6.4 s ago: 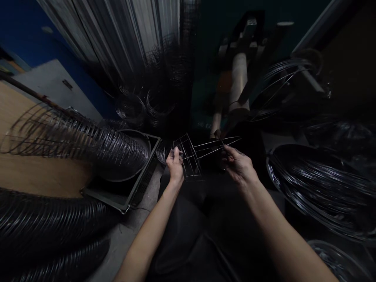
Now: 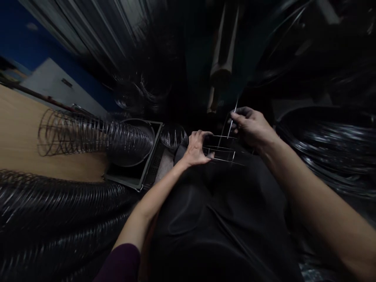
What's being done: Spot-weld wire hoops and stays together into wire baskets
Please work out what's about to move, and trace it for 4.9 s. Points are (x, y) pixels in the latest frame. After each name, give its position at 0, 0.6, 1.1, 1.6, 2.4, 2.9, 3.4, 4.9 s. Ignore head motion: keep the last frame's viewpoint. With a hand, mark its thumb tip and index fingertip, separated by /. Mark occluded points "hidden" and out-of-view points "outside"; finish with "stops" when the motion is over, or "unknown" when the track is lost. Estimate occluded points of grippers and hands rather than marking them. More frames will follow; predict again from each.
round wire basket frame: (224, 150) (216, 134) (214, 130) (212, 130) (211, 127) (204, 161) hidden (212, 140)
curved wire handle stay: (233, 119) (219, 107) (218, 106) (218, 102) (218, 114) (211, 131) hidden (216, 111)
curved wire handle stay: hidden hidden hidden hidden hidden hidden (361, 126) (226, 112)
left hand: (213, 153)/(212, 136) (206, 133)/(204, 118) (205, 129)/(203, 113) (204, 126)/(202, 112) (202, 121)/(201, 107) (203, 162)/(198, 150) unknown
right hand: (227, 112)/(232, 114) (212, 94)/(221, 96) (211, 91)/(221, 93) (211, 91)/(219, 91) (251, 88)/(249, 91) (329, 157)/(327, 152) (369, 127)/(348, 128) (222, 100)/(225, 104)

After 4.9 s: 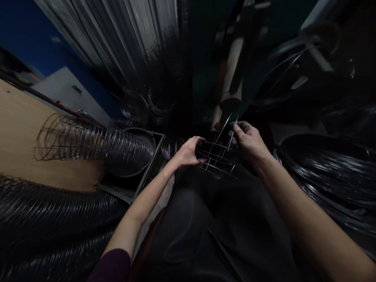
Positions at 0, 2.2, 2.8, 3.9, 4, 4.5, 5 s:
round wire basket frame: (216, 158) (215, 150) (241, 203) (227, 195) (227, 197) (224, 200) (224, 188)
curved wire handle stay: (222, 131) hidden (211, 158) (221, 160) (225, 164) hidden hidden
curved wire handle stay: (233, 133) hidden (233, 159) (241, 167) (235, 169) (238, 168) (241, 162)
left hand: (206, 159)/(206, 142) (200, 150)/(202, 133) (203, 177)/(202, 151) (231, 169)/(223, 167) (240, 177)/(226, 160) (238, 157)/(236, 154) (236, 144)/(238, 146)

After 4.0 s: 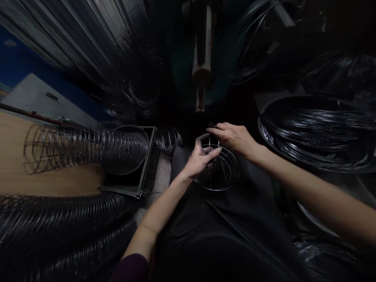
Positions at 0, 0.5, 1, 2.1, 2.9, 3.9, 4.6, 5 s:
round wire basket frame: (216, 168) (213, 170) (213, 162) (212, 163) (204, 127) (203, 126) (198, 126) (195, 125)
curved wire handle stay: (220, 143) (220, 139) (224, 134) (221, 128) (206, 100) hidden hidden hidden
left hand: (220, 146)/(209, 135) (218, 129)/(217, 128) (216, 119)/(219, 120) (207, 171)/(210, 158) (199, 128)/(193, 115) (197, 121)/(192, 109) (189, 125)/(184, 113) (188, 123)/(182, 112)
right hand: (219, 132)/(208, 128) (218, 170)/(214, 167) (221, 170)/(214, 169) (212, 155)/(214, 153) (196, 97)/(204, 97) (197, 92)/(206, 95) (194, 94)/(203, 95) (191, 95)/(203, 95)

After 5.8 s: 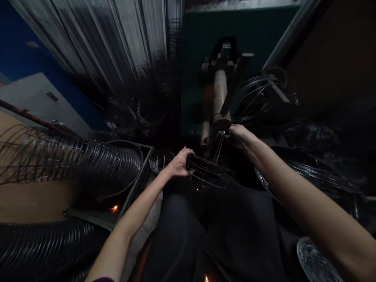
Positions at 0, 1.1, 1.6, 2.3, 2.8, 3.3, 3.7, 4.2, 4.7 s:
round wire basket frame: (209, 170) (239, 260) outside (227, 277) (224, 272) outside (222, 275) (222, 252) (222, 239)
curved wire handle stay: hidden (198, 178) (201, 192) (195, 190) (190, 194) (192, 208) (182, 200) (174, 183) (175, 175)
curved wire handle stay: (220, 145) (267, 205) (258, 224) (251, 208) (246, 207) (251, 217) (242, 202) (246, 181) (244, 172)
left hand: (193, 173)/(195, 157) (207, 173)/(200, 184) (216, 186)/(214, 188) (215, 185)/(214, 181) (213, 184)/(212, 182) (215, 197)/(217, 190) (202, 185)/(204, 179) (203, 159)/(200, 157) (203, 149)/(202, 145)
right hand: (220, 124)/(225, 128) (266, 204)/(250, 195) (250, 213)/(248, 215) (241, 198)/(236, 193) (234, 195)/(230, 187) (248, 214)/(238, 198) (232, 192)/(221, 179) (222, 162)/(214, 154) (220, 152)/(216, 148)

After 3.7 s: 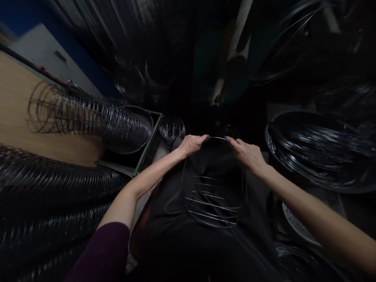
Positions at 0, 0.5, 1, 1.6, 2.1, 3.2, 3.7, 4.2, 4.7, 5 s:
round wire basket frame: (213, 201) (215, 186) (217, 178) (219, 177) (218, 175) (221, 171) (206, 167) (205, 145) (204, 126) (198, 123)
curved wire handle stay: (187, 153) (181, 137) (181, 130) (183, 128) (183, 127) (187, 121) (192, 111) (227, 118) (230, 115) (221, 111)
curved wire handle stay: (242, 155) (251, 136) (251, 127) (255, 124) (251, 127) (253, 122) (250, 121) (245, 137) (234, 120) (226, 118)
left hand: (207, 141)/(209, 137) (210, 114)/(208, 114) (211, 103)/(211, 101) (209, 103)/(211, 100) (208, 103)/(208, 102) (213, 102)/(207, 105) (171, 158)/(181, 164) (178, 129)/(184, 136) (189, 117)/(192, 120) (182, 116)/(187, 119)
right hand: (234, 147)/(226, 136) (230, 118)/(223, 112) (229, 108)/(226, 105) (229, 105)/(225, 102) (228, 105)/(226, 104) (240, 109)/(239, 117) (244, 122)/(238, 125) (295, 198)/(311, 211) (298, 192)/(306, 196) (241, 125)/(242, 128)

